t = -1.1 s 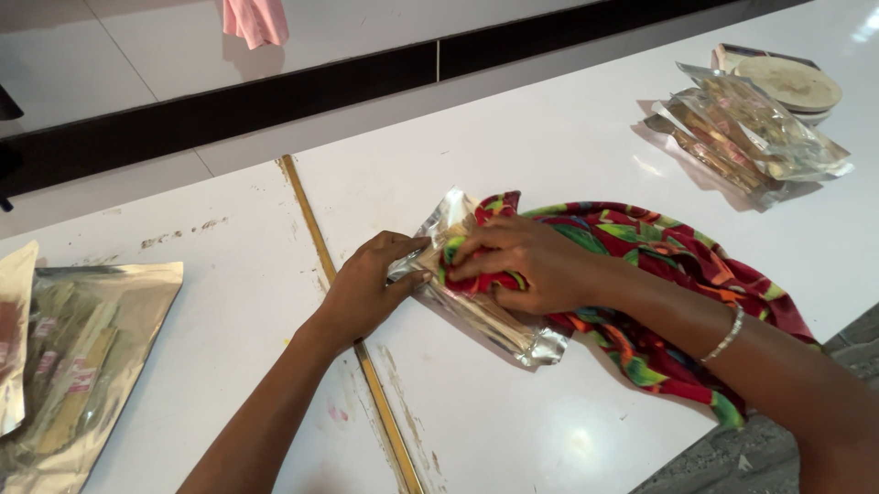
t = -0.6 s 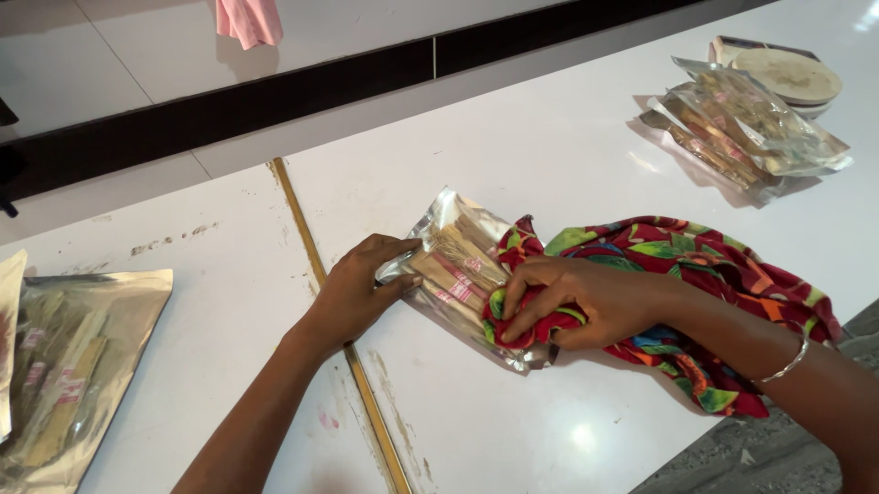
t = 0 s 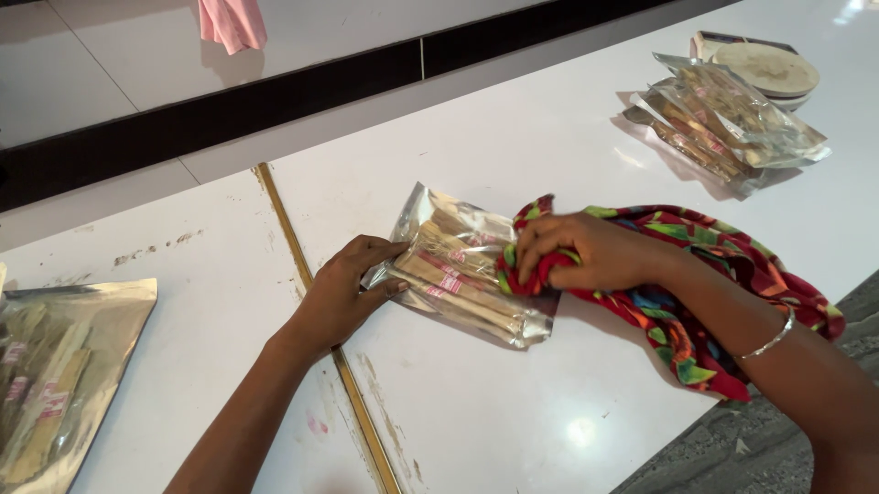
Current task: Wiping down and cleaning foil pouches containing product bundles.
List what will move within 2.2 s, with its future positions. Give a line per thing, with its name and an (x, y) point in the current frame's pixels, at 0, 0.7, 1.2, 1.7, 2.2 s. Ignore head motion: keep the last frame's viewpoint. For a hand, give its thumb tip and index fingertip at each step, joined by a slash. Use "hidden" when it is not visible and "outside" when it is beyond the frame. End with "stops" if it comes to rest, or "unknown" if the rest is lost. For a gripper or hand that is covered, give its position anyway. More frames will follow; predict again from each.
silver foil pouch of sticks: (464, 269) (463, 271) (392, 203) (463, 342) (473, 339)
left hand: (407, 285)/(411, 243) (409, 293)/(379, 230) (346, 222)/(349, 192) (493, 364)/(489, 332) (407, 279)/(400, 244)
right hand: (558, 285)/(530, 284) (550, 229)/(537, 205) (554, 222)/(539, 203) (548, 225)/(533, 199) (526, 242)/(502, 213)

